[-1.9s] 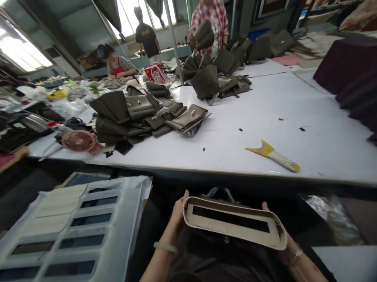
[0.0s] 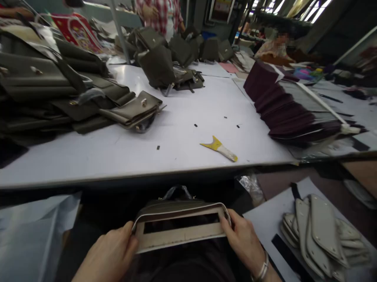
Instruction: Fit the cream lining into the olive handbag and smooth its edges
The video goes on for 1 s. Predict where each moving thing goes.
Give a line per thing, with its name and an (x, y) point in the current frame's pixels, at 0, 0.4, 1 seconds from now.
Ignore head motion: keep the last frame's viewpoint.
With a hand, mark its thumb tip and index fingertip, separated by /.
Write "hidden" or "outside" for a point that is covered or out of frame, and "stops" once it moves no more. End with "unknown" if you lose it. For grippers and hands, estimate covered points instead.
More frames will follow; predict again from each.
right hand: (220, 213)/(220, 219) (221, 210)/(223, 222) (221, 213)/(225, 228)

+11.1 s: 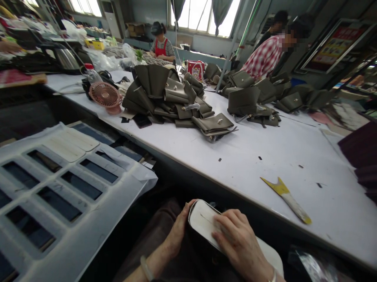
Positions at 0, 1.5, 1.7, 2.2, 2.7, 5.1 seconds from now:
olive handbag: (215, 249) hidden (226, 234) (232, 242) (235, 241) (252, 232)
cream lining with olive divider: (233, 239) (233, 232) (232, 233) (238, 241) (239, 242) (245, 239)
right hand: (220, 231)/(215, 226) (199, 219)/(196, 211) (197, 219)/(195, 214) (199, 222)/(196, 207) (194, 221)/(195, 213) (289, 248)/(255, 245)

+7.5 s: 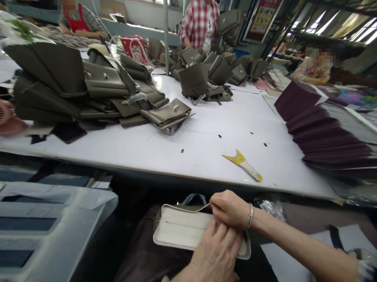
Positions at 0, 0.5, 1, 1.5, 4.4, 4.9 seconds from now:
olive handbag: (199, 227) (196, 228) (210, 243) (202, 230) (204, 232) (204, 225)
cream lining with olive divider: (199, 232) (197, 233) (211, 241) (202, 230) (205, 237) (204, 231)
left hand: (244, 275)/(241, 230) (245, 250)/(242, 246) (245, 225)/(246, 227) (242, 221)/(246, 229) (228, 222)/(234, 222) (225, 230)/(235, 221)
right hand: (214, 208)/(217, 215) (247, 209)/(238, 216) (250, 240)/(241, 238) (250, 237)/(239, 236) unknown

